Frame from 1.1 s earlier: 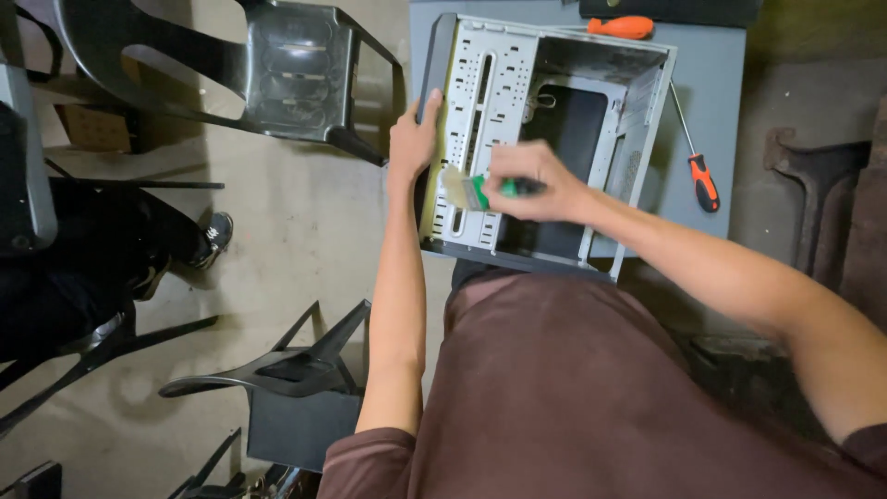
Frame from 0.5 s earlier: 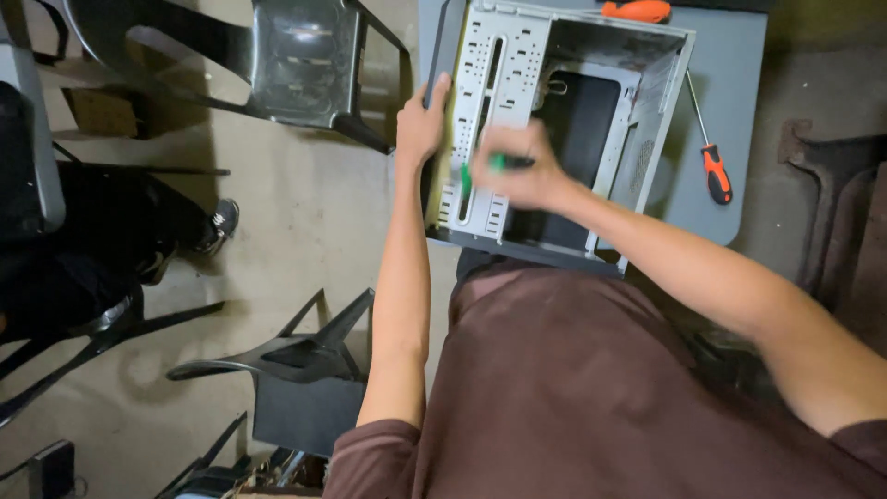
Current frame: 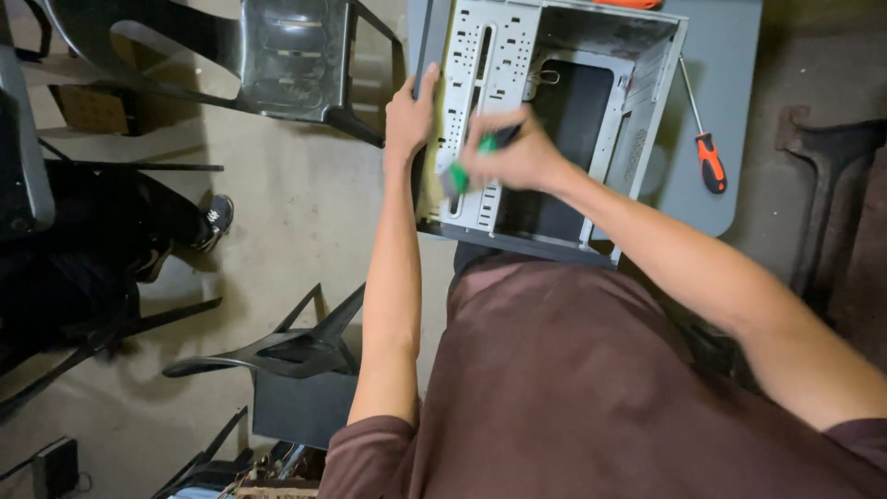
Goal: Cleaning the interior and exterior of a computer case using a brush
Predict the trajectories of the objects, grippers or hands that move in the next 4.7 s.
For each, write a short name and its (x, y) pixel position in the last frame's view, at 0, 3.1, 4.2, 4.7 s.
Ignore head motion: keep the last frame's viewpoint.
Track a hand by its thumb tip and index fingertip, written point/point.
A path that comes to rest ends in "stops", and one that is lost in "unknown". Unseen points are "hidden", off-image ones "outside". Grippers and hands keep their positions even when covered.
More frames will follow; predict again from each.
green and black paintbrush: (468, 164) hidden (529, 10) (530, 19)
right hand: (457, 150)/(471, 160) (509, 25)/(493, 18) (521, 29)/(529, 43) unknown

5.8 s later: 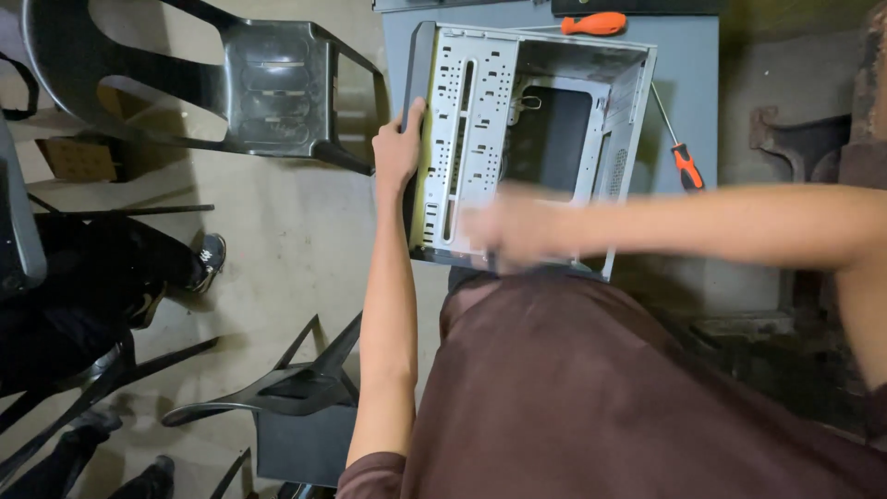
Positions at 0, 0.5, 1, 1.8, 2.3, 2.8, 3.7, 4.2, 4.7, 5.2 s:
green and black paintbrush: (491, 249) (503, 136) (477, 103) (470, 117) (444, 146) (466, 198) (477, 109) (444, 54) (444, 71) (482, 51)
open grey computer case: (524, 150) (532, 156) (546, 147) (552, 136) (555, 138) (540, 149) (522, 154) (527, 155) (526, 154) (523, 148)
left hand: (423, 97)/(409, 109) (485, 167)/(477, 134) (491, 110)/(492, 101) (466, 123)/(496, 124) (439, 153)/(463, 150) (439, 187)/(478, 192) (475, 107)/(487, 110) (456, 73)/(467, 65) (470, 89)/(470, 81) (484, 66)/(483, 66)
right hand: (500, 251)/(464, 244) (474, 139)/(494, 148) (614, 67)/(627, 55) (654, 98)/(663, 76) (655, 98)/(660, 77) (646, 105)/(661, 79) (636, 109)/(648, 88) stops

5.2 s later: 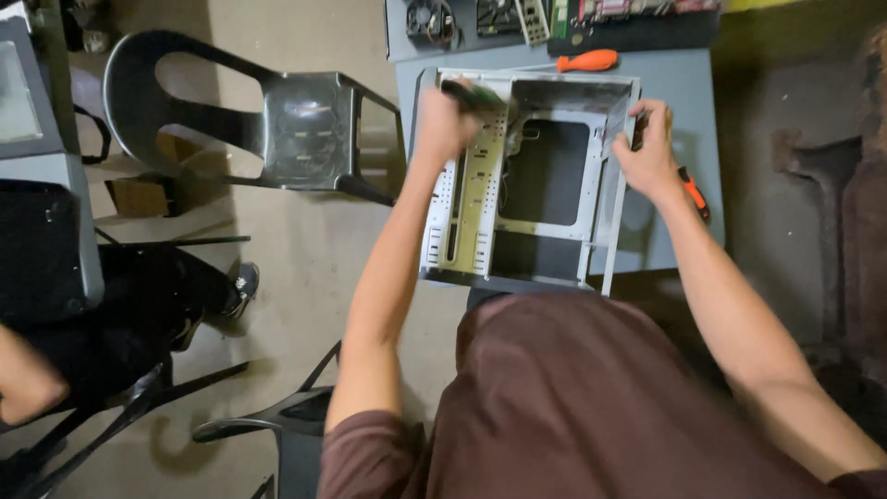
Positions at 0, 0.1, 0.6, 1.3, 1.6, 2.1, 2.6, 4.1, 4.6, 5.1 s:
green and black paintbrush: (478, 97) (441, 81) (463, 109) (476, 123) (463, 114) (458, 114) (478, 113) (491, 105) (482, 103) (466, 77)
left hand: (480, 110)/(479, 110) (457, 99)/(452, 98) (477, 117)/(489, 96) (474, 119)/(488, 102) (466, 121)/(475, 98) (459, 125)/(466, 97) (477, 118)/(488, 97) (483, 111)/(495, 91) (482, 104)/(488, 88) (487, 96)/(483, 92)

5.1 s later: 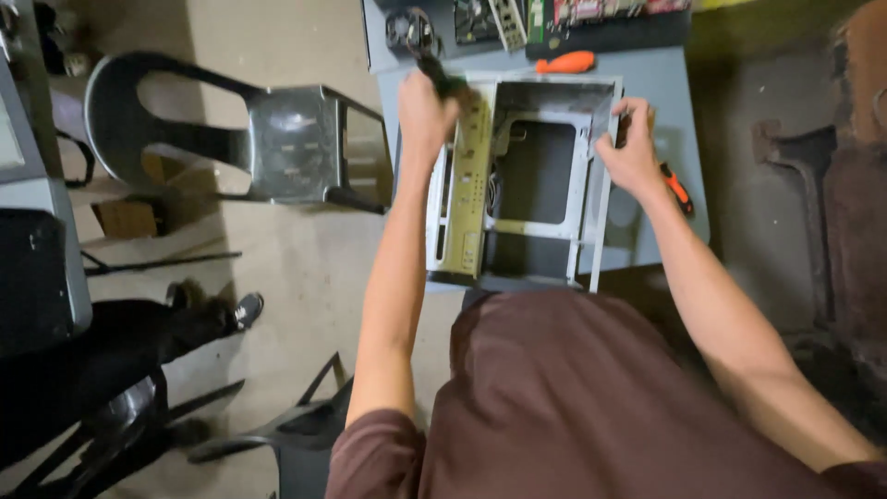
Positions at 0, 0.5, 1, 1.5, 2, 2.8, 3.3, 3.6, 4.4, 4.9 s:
green and black paintbrush: (446, 85) (456, 216) (452, 86) (443, 119) (432, 99) (468, 143) (463, 127) (501, 118) (551, 174) (462, 209)
left hand: (469, 102)/(465, 98) (442, 241)/(440, 231) (457, 99)/(460, 93) (452, 127)/(454, 120) (452, 110)/(441, 109) (477, 173)/(461, 164) (465, 150)/(458, 148) (495, 133)/(491, 126) (558, 185)/(526, 163) (400, 146)/(397, 146)
right hand: (606, 139)/(618, 112) (605, 140)/(615, 113) (605, 137)/(612, 113) (607, 137)/(613, 114) (606, 137)/(615, 110) (605, 138)/(616, 114) (607, 136)/(613, 113) (607, 138)/(614, 114) (526, 190)/(525, 134) (458, 188)/(464, 197)

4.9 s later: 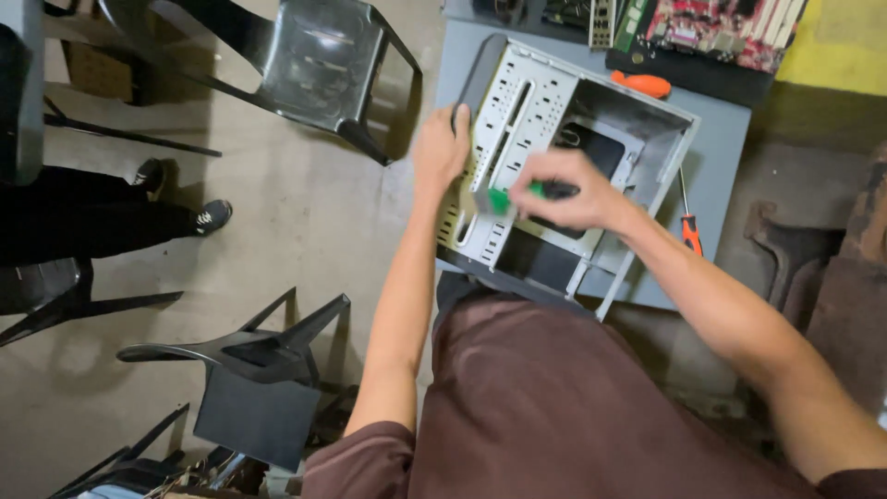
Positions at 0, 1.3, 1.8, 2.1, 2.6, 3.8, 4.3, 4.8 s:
green and black paintbrush: (513, 197) (493, 219) (481, 194) (477, 185) (488, 192) (471, 186) (492, 188) (499, 196)
left hand: (459, 105)/(452, 104) (464, 101)/(460, 139) (466, 99)/(457, 136) (469, 99)/(452, 136) (488, 102)/(466, 102) (502, 113)/(467, 112) (502, 113)/(478, 130) (503, 116)/(471, 107)
right hand: (517, 174)/(520, 186) (493, 200)/(500, 212) (479, 185)/(480, 190) (470, 161)/(482, 181) (480, 180)/(482, 181) (467, 167)/(466, 177) (484, 177)/(487, 187) (479, 188)/(490, 202)

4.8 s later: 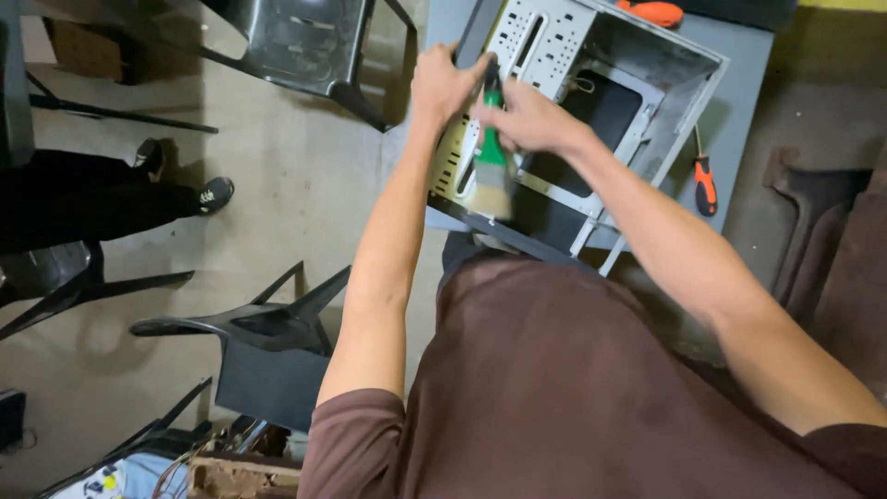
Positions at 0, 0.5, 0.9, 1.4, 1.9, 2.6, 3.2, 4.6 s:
green and black paintbrush: (492, 146) (495, 153) (480, 129) (477, 139) (479, 143) (500, 132) (484, 126) (470, 172)
left hand: (495, 60)/(461, 54) (499, 61)/(471, 77) (492, 48)/(469, 69) (490, 43)/(471, 68) (491, 45)/(484, 60) (490, 42)/(470, 54) (493, 41)/(482, 69) (496, 43)/(471, 46)
right hand: (471, 138)/(484, 153) (471, 140)/(480, 151) (466, 119)/(472, 137) (458, 112)/(461, 118) (470, 105)/(471, 125) (488, 124)/(491, 133) (470, 115)/(476, 134) (485, 155)/(466, 163)

